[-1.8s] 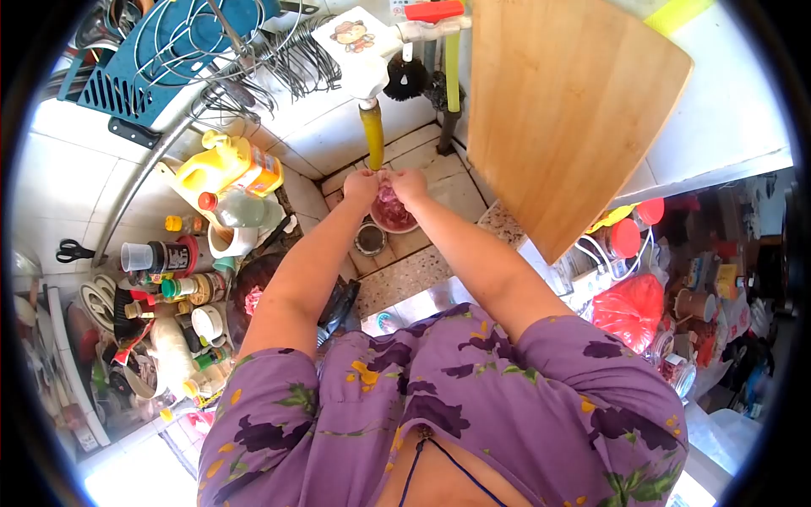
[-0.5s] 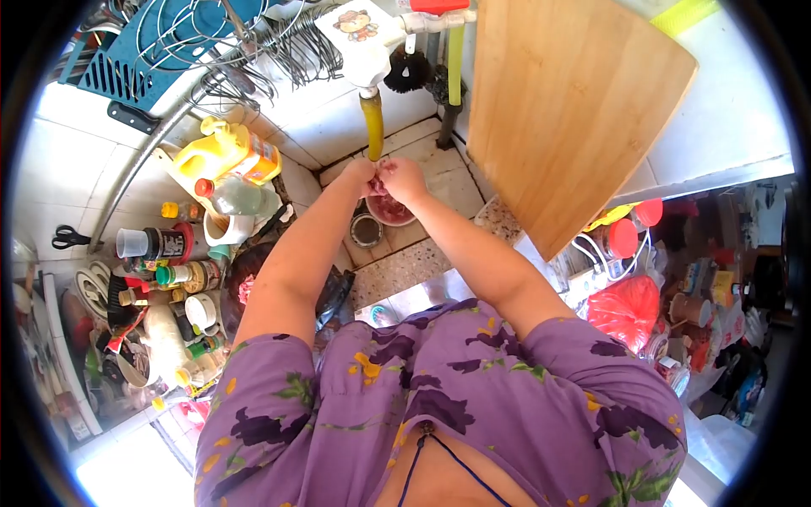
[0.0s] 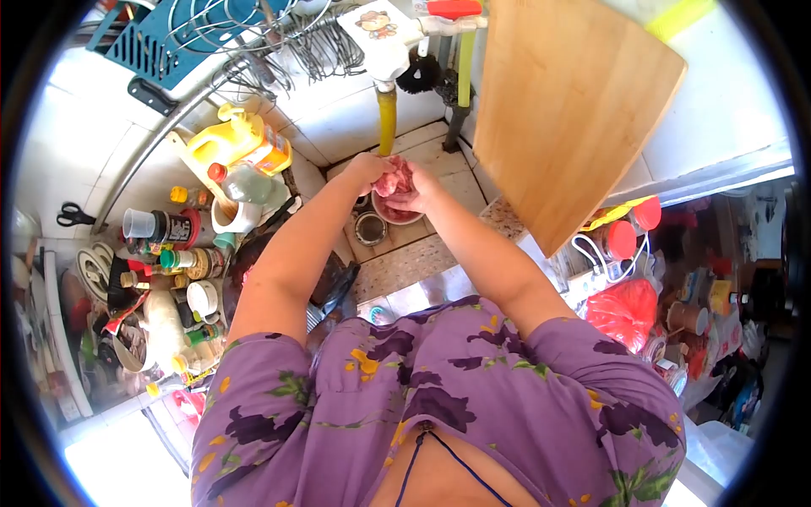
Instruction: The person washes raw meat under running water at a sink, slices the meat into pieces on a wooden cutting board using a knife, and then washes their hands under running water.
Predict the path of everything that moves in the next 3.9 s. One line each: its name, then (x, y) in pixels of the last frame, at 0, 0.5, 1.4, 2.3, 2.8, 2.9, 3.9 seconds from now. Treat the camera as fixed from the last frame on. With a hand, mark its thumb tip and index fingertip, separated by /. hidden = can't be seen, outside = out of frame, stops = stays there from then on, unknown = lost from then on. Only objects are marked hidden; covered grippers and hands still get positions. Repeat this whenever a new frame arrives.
large piece of raw meat: (393, 179) (375, 187) (268, 316) (255, 326) (268, 332) (273, 326) (276, 328)
cleaver with ribbed dark blade: (323, 302) (323, 302) (321, 295) (360, 223) (320, 250) (312, 268) (294, 289)
left hand: (391, 163)/(390, 165) (368, 192)/(371, 184) (260, 325)/(255, 311) (258, 332)/(259, 317) (288, 344)/(275, 331) (283, 329)/(271, 320) (287, 336)/(275, 326)
right hand: (398, 170)/(393, 177) (385, 174)/(382, 165) (310, 325)/(290, 313) (357, 283)/(356, 277) (312, 307)/(314, 297) (298, 316)/(298, 307) (277, 314)/(280, 303)

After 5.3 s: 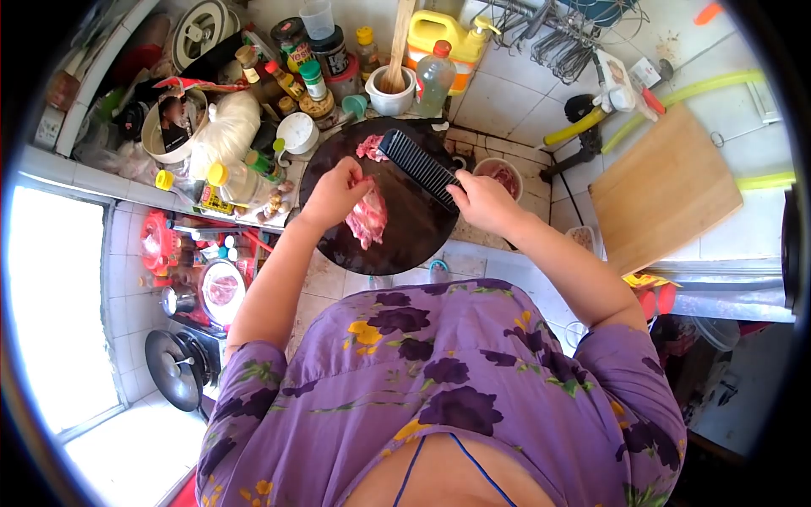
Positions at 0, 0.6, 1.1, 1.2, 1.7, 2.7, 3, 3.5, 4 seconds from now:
cleaver with ribbed dark blade: (418, 166) (395, 174) (379, 198) (376, 196) (319, 178) (330, 181) (355, 190) (327, 185) (310, 170)
left hand: (370, 185)/(355, 181) (398, 234)/(392, 221) (368, 216)/(366, 204) (369, 216)/(366, 205) (369, 217)/(365, 206) (368, 219)/(364, 204) (367, 219)/(364, 205) (380, 225)/(372, 213) (371, 218)/(363, 203)
right hand: (450, 190)/(462, 188) (437, 206)/(443, 197) (421, 220)/(432, 214) (415, 218)/(426, 211) (354, 194)/(365, 185) (370, 198)/(374, 191) (391, 206)/(400, 198) (366, 200)/(376, 192) (343, 188)/(356, 182)

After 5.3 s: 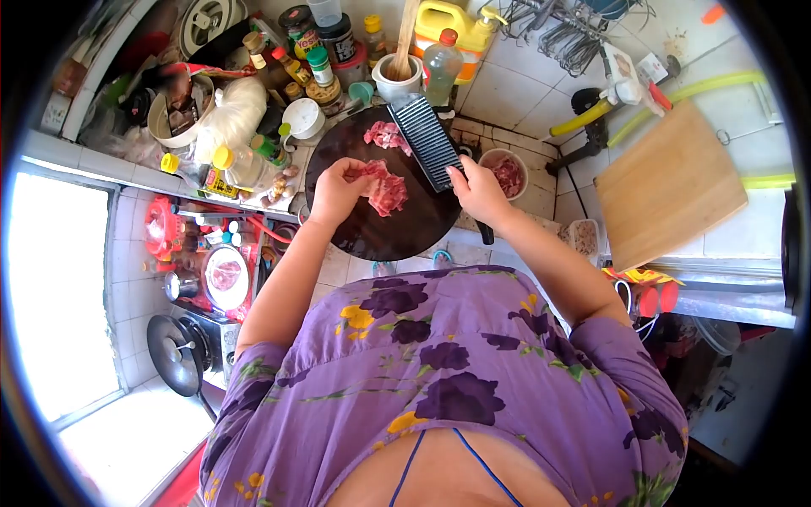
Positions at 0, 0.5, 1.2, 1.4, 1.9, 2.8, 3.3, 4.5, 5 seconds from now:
cleaver with ribbed dark blade: (424, 141) (408, 159) (393, 171) (385, 175) (377, 175) (330, 153) (325, 144) (327, 158) (374, 174)
left hand: (370, 181)/(364, 171) (360, 176)/(358, 169) (364, 181)/(350, 172) (362, 182)/(348, 176) (360, 180)/(352, 176) (357, 181)/(354, 178) (358, 186)/(353, 180) (373, 197)/(364, 187) (359, 185)/(345, 178)
right hand: (449, 171)/(455, 172) (440, 187)/(448, 183) (428, 197)/(435, 190) (423, 199)/(429, 190) (430, 202)/(427, 192) (370, 180)/(371, 169) (350, 157)/(359, 151) (371, 183)/(369, 168) (409, 195)/(418, 188)

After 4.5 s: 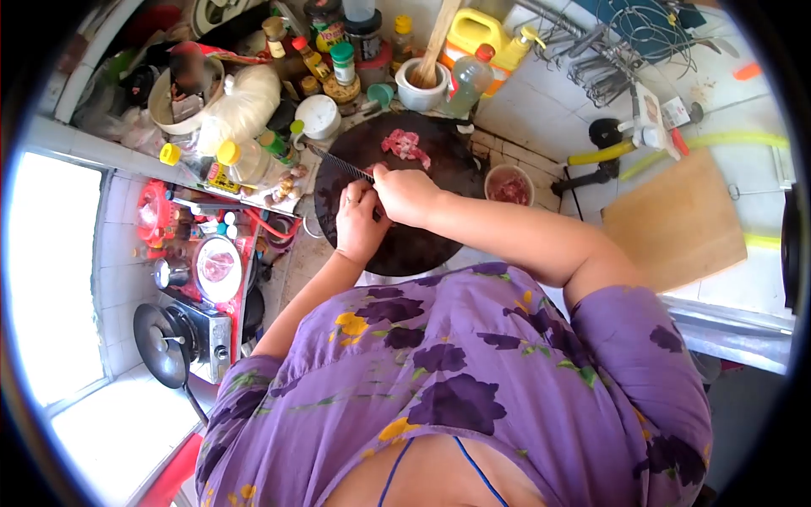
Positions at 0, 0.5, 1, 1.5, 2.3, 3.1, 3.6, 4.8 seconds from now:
cleaver with ribbed dark blade: (342, 165) (391, 188) (363, 170) (336, 152) (381, 179) (348, 160) (374, 183) (339, 159)
left hand: (387, 211)/(379, 200) (374, 197)/(360, 189) (371, 193)/(361, 188) (366, 189)/(361, 192) (369, 195)/(355, 187) (366, 191)/(356, 188) (363, 191)/(357, 188) (365, 196)/(361, 193)
right hand: (386, 196)/(385, 180) (426, 215)/(436, 208) (404, 199)/(404, 189) (373, 181)/(377, 171) (414, 208)/(423, 203) (382, 197)/(387, 186) (411, 217)/(413, 207) (376, 193)/(379, 188)

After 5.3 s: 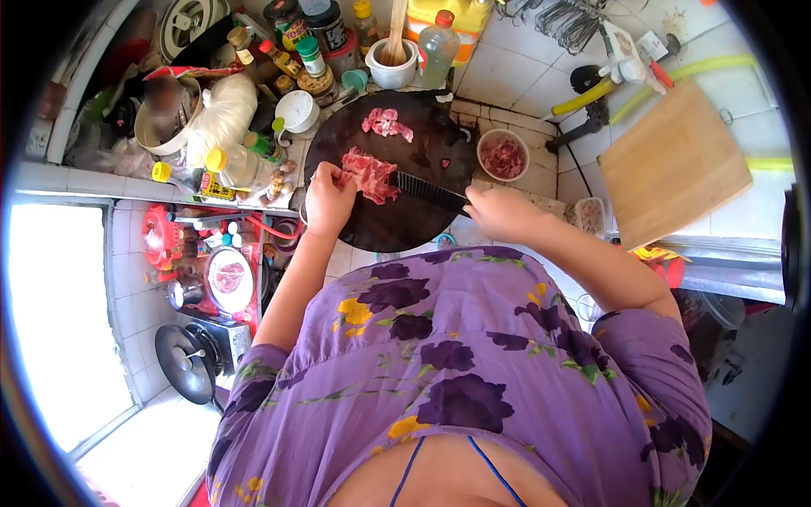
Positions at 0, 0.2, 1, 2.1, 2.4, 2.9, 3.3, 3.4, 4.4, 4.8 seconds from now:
large piece of raw meat: (369, 175) (371, 176) (378, 169) (384, 178) (384, 182) stops
cleaver with ribbed dark blade: (428, 191) (441, 187) (459, 156) (399, 162) (369, 154) (366, 154) (375, 155) (354, 146) (397, 165) (369, 169)
left hand: (349, 180)/(336, 177) (357, 172)/(338, 167) (363, 190)/(378, 179) (384, 173)/(384, 165) (384, 174)/(383, 166) (383, 177)/(382, 165) (383, 178)/(383, 167) (381, 180)/(382, 167) (380, 193)/(377, 179) (380, 192)/(379, 176)
right hand: (469, 213)/(479, 205) (484, 204)/(493, 197) (493, 185)/(501, 179) (442, 189)/(449, 183) (411, 177)/(417, 173) (408, 175)/(415, 173) (414, 177)/(423, 173) (394, 169)/(402, 166) (433, 180)/(441, 173) (415, 180)/(425, 179)

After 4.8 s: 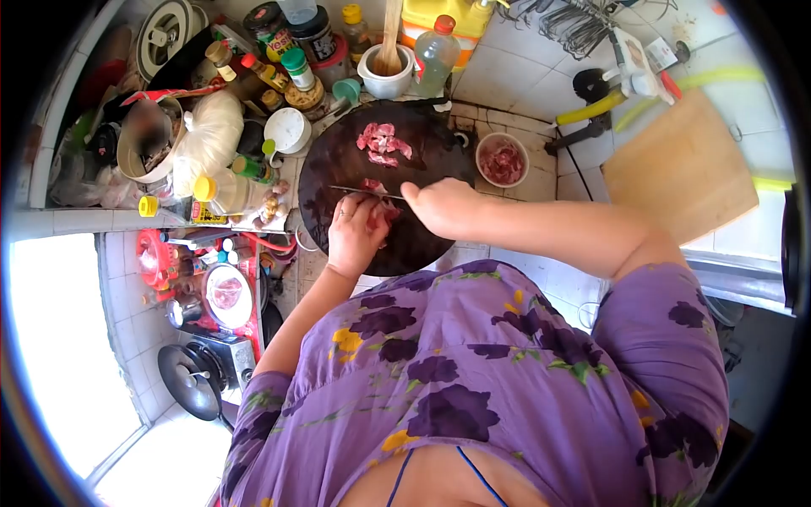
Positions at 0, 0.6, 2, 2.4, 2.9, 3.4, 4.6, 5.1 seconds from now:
large piece of raw meat: (380, 210) (376, 219) (377, 221) (379, 222) (379, 227) (372, 203) (368, 213) (367, 213)
cleaver with ribbed dark blade: (367, 193) (334, 189) (353, 199) (384, 199) (392, 191) (394, 166) (318, 174) (322, 175)
left hand: (379, 216)/(377, 199) (380, 218)/(376, 202) (383, 225)/(378, 211) (382, 222)/(377, 209) (378, 240)/(372, 224) (381, 206)/(366, 190) (372, 210)/(371, 199) (374, 211)/(370, 201)
right hand: (416, 204)/(426, 201) (384, 200)/(388, 190) (402, 210)/(406, 204) (428, 210)/(432, 203) (436, 206)/(445, 195) (437, 189)/(446, 181) (363, 193)/(371, 189) (369, 195)/(376, 190)

